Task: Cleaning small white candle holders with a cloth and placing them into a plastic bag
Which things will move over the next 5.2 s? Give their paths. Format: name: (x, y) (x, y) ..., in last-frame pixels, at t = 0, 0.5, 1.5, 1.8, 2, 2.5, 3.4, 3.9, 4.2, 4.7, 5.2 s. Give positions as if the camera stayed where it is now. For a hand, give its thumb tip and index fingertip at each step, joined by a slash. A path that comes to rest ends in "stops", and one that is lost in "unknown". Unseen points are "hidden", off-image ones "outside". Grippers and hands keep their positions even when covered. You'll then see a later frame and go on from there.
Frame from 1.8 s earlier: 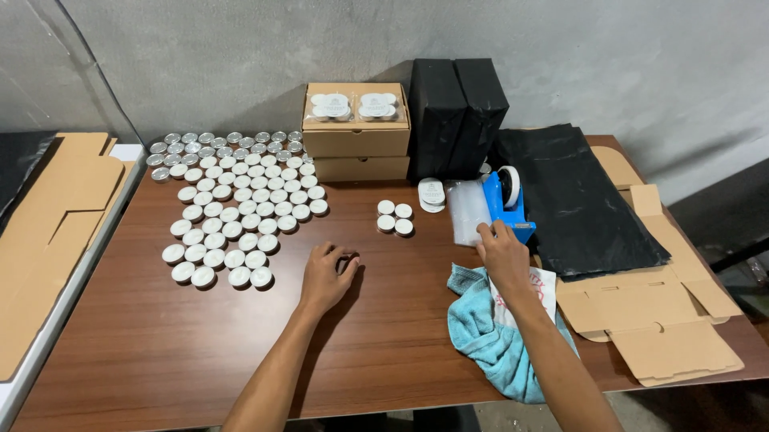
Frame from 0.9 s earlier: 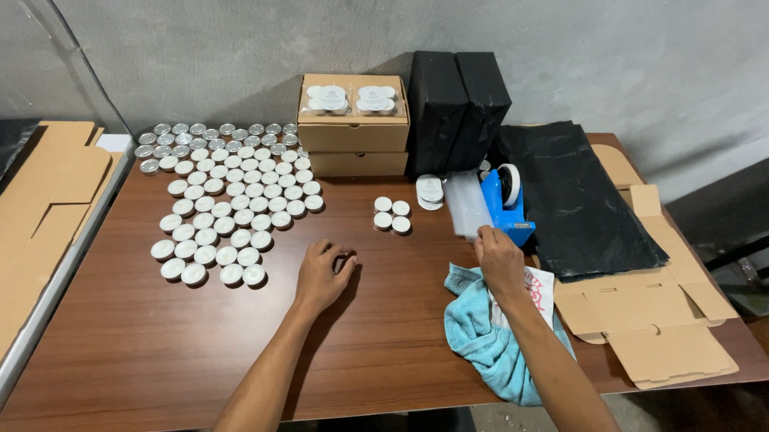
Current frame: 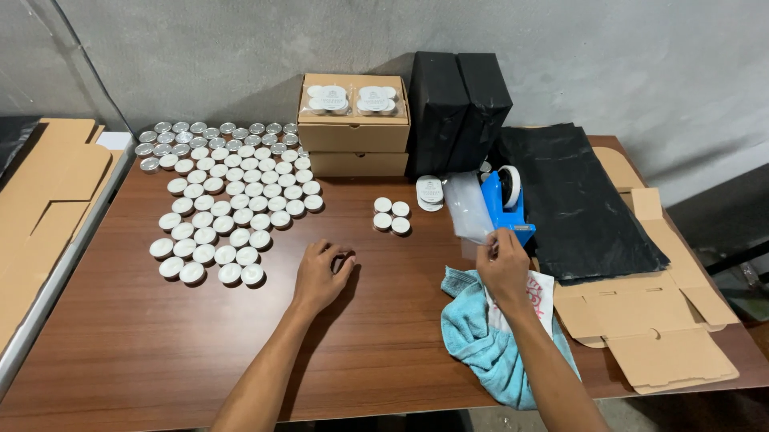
clear plastic bag: (472, 216) (488, 235) (381, 255) (381, 251) (367, 244) (370, 244) (374, 256) (379, 247) (384, 248) (376, 243) (365, 232)
white tealight candle: (400, 224) (400, 224) (400, 224) (400, 224) (400, 224) (408, 235) (408, 249) (399, 254) (386, 260) (370, 255) (349, 254)
left hand: (353, 258)/(347, 253) (350, 255)/(347, 249) (360, 258)/(364, 253) (355, 251)/(353, 248) (343, 242)/(342, 241) (345, 243)/(343, 248) (354, 253)/(354, 251) (349, 247)/(358, 244) (354, 245)/(365, 242) (338, 240)/(350, 234) (341, 237)/(348, 228)
right hand: (490, 245)/(490, 246) (524, 228)/(530, 224) (411, 234)/(417, 231) (413, 228)/(417, 229) (422, 228)/(420, 225) (403, 244)/(415, 238) (407, 260)/(405, 243) (412, 242)/(410, 226) (425, 242)/(422, 222) (431, 233)/(413, 224) (411, 233)/(406, 226)

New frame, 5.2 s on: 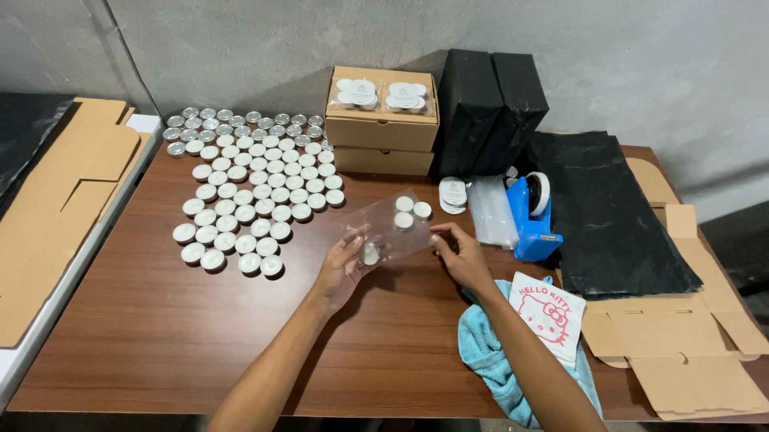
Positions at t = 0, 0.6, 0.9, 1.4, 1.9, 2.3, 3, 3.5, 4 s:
clear plastic bag: (387, 232) (377, 225) (385, 235) (390, 238) (399, 249) (408, 256) (407, 256) (390, 234) (394, 238)
white tealight candle: (370, 253) (364, 249) (366, 254) (368, 255) (379, 265) (388, 271) (385, 272) (375, 260) (377, 263)
white tealight candle: (404, 221) (420, 239) (426, 244) (443, 228) (429, 251) (412, 259) (390, 247) (362, 240) (365, 242)
left hand: (363, 236)/(370, 226) (354, 229)/(361, 232) (364, 234)/(367, 227) (367, 236)/(370, 229) (377, 245)/(385, 235) (391, 263)/(392, 247) (389, 263)/(390, 246) (377, 239)/(377, 239) (379, 243)/(377, 242)
right hand: (434, 235)/(429, 228) (422, 255)/(428, 243) (422, 255)/(433, 247) (442, 237)/(444, 219) (429, 267)/(426, 242) (422, 268)/(424, 244) (427, 268)/(418, 262) (434, 242)/(431, 225) (431, 249)/(437, 239)

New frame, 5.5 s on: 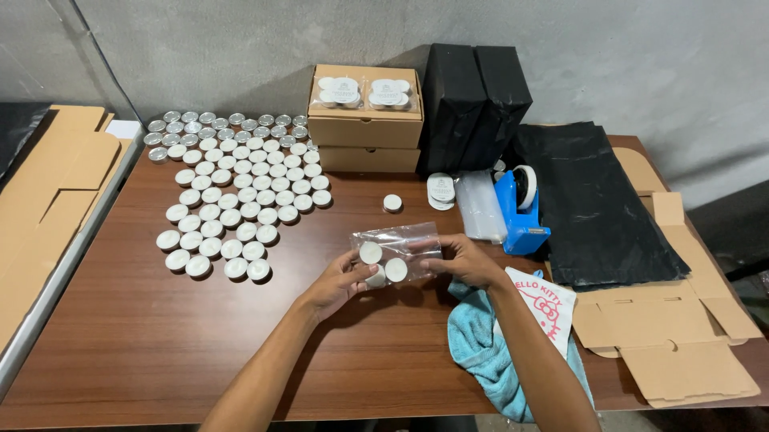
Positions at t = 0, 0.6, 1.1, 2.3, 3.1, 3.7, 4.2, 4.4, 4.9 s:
clear plastic bag: (396, 254) (370, 236) (373, 232) (391, 257) (394, 262) (403, 250) (398, 253) (395, 255) (395, 261)
white tealight candle: (376, 276) (358, 264) (358, 264) (366, 279) (371, 282) (410, 275) (413, 277) (403, 279) (408, 284)
white tealight candle: (370, 252) (344, 243) (346, 242) (363, 255) (366, 259) (388, 274) (391, 279) (381, 278) (386, 286)
white tealight candle: (395, 270) (375, 250) (375, 250) (388, 273) (393, 279) (415, 258) (413, 259) (405, 262) (409, 267)
white tealight candle: (392, 202) (392, 202) (405, 226) (417, 254) (389, 255) (394, 255) (393, 262) (385, 259) (387, 268)
left hand: (381, 265)/(381, 251) (369, 251)/(367, 235) (368, 254)/(366, 235) (386, 276)/(381, 264) (388, 271)/(383, 268) (377, 255)/(388, 253) (382, 259)/(386, 250) stops
right hand: (418, 265)/(406, 244) (412, 240)/(412, 220) (405, 243)/(411, 227) (420, 270)/(414, 239) (416, 261)/(409, 253) (421, 244)/(423, 244) (418, 239)/(417, 245) (416, 245)/(414, 244) (430, 230)/(425, 227)

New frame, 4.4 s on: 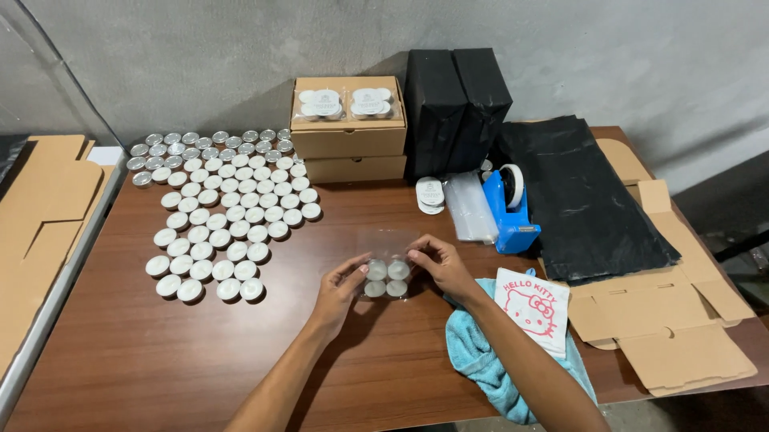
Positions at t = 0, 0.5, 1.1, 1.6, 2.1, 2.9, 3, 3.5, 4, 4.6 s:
round white paper label: hidden hidden (427, 194) (413, 206) (423, 196) (406, 212) (406, 215) (398, 254) (392, 275) (387, 285)
right hand: (407, 252)/(405, 251) (420, 236)/(416, 233) (432, 209)/(428, 205) (428, 211)/(430, 206) (424, 203)/(429, 201) (409, 213)/(402, 189) (411, 215)/(403, 193) (393, 240)/(390, 235) (397, 257)/(398, 257) (390, 271)/(396, 268)

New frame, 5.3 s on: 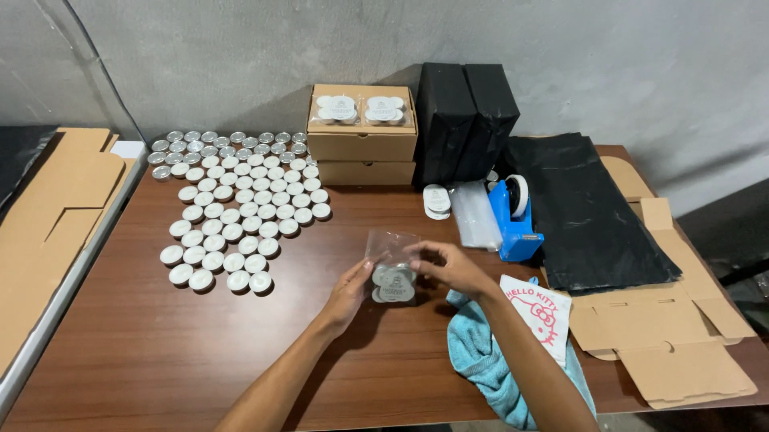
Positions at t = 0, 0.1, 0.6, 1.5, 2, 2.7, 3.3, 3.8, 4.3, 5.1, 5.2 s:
white tealight candle: (406, 275) (408, 274) hidden hidden hidden hidden hidden hidden hidden (414, 261) (414, 261)
round white paper label: (394, 283) (396, 281) (402, 276) (402, 273) (402, 274) hidden hidden hidden (404, 272) stops
left hand: (374, 262)/(390, 250) (374, 263)/(391, 252) (380, 266)/(385, 259) (377, 268)/(379, 264) (378, 269)/(375, 270) (386, 277)/(380, 250) (380, 269)/(377, 268) (384, 275)/(382, 258) (384, 272)/(381, 264) (392, 275)/(385, 257) (392, 276)/(386, 259)
right hand: (412, 264)/(406, 251) (407, 258)/(399, 254) (414, 253)/(410, 249) (424, 253)/(426, 257) (431, 254)/(428, 259) (413, 274)/(416, 263) (414, 273)/(413, 262) (414, 273)/(414, 262) (413, 271)/(410, 259) (404, 270)/(403, 262) (405, 269)/(403, 260)

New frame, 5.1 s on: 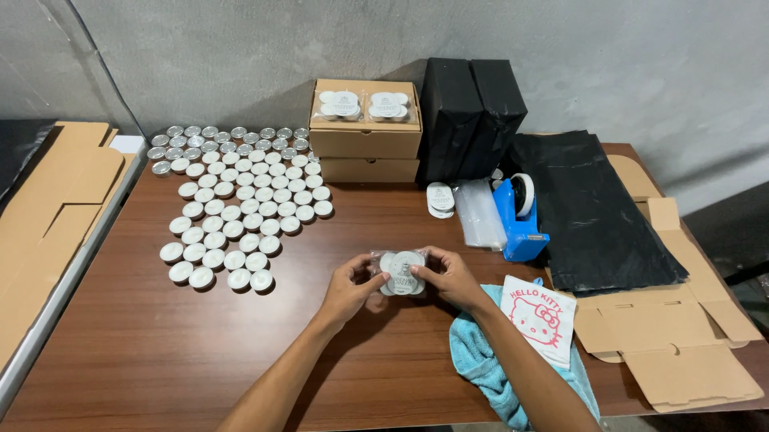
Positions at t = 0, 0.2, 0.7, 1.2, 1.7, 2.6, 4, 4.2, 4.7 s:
left hand: (393, 275)/(386, 257) (394, 276)/(388, 258) (392, 279)/(386, 268) (388, 275)/(381, 257) (382, 278)/(380, 269) (379, 278)/(376, 270) stops
right hand: (406, 270)/(405, 262) (406, 269)/(405, 260) (407, 273)/(403, 252) (410, 272)/(408, 259) (411, 273)/(408, 256) (536, 225)/(540, 235) (541, 246)/(537, 248) (538, 246)/(532, 249) (534, 246)/(531, 252)

